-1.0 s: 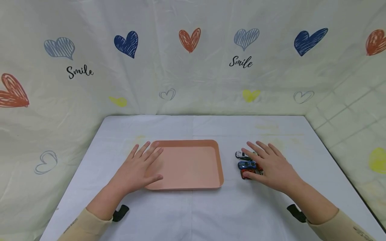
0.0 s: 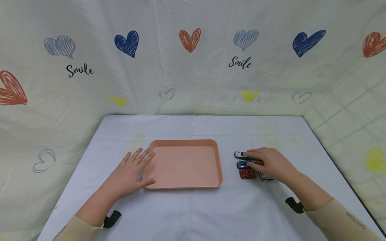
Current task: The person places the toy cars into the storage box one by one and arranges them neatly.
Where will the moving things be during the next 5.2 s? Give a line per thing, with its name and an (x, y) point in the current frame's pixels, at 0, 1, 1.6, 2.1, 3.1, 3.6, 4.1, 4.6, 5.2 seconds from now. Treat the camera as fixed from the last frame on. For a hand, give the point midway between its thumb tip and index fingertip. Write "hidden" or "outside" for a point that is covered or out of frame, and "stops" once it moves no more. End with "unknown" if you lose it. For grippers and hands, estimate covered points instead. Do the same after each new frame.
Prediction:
white and black toy car: (242, 155) (242, 155) (242, 155) (242, 151) (219, 151) (198, 153) (181, 158) (172, 169) (166, 174)
right hand: (252, 160) (248, 155) (247, 155) (247, 151) (224, 150) (202, 153) (184, 159) (176, 168) (169, 175)

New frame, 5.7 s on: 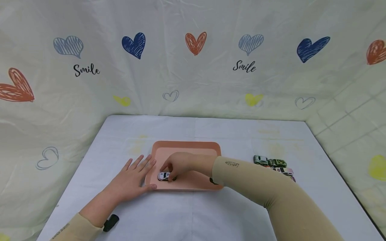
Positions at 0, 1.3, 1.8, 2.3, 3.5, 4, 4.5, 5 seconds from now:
blue toy car: (248, 169) (248, 169) (248, 169) (248, 169) (248, 168) (247, 165) (244, 161) (233, 158)
right hand: (169, 178) (200, 158) (232, 158) (250, 163) (252, 169) (252, 166) (248, 162) (237, 157)

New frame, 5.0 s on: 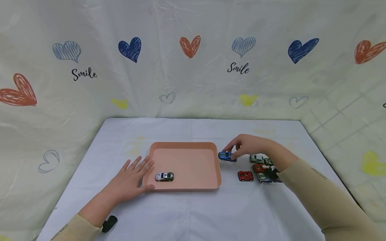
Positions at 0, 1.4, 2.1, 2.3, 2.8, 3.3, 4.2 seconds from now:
blue toy car: (227, 157) (189, 175) stops
right hand: (232, 156) (193, 176) (191, 174) (191, 172) (198, 162) (224, 163) (248, 176)

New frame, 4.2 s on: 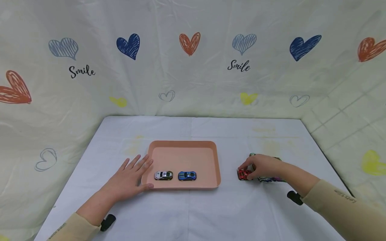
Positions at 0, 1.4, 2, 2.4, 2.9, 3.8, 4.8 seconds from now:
red toy car: (244, 174) (231, 163) (211, 166) (208, 174) stops
right hand: (248, 175) (234, 164) (214, 167) (210, 175) (209, 175) (215, 162) (256, 159)

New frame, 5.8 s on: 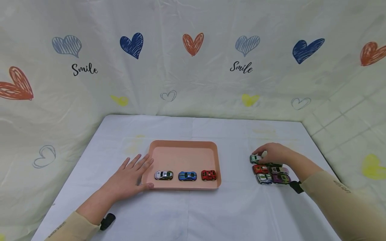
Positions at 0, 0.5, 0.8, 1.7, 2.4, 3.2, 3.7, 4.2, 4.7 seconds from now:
pale green toy car: (257, 159) (254, 156) (249, 153) (210, 153) (184, 155) (168, 164) stops
right hand: (261, 160) (258, 157) (252, 155) (213, 154) (186, 156) (169, 165) (167, 164) (167, 161) (173, 155)

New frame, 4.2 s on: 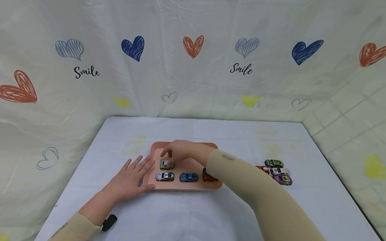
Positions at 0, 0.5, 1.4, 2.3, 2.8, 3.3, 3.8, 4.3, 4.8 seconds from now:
orange-red toy car: (262, 169) (262, 169) (262, 169) (262, 169) (261, 170) (260, 169) (258, 164) (244, 158) (220, 154)
right hand: (168, 162) (174, 156) (216, 155) (263, 167) (266, 171) (264, 170) (261, 164) (247, 157) (224, 154)

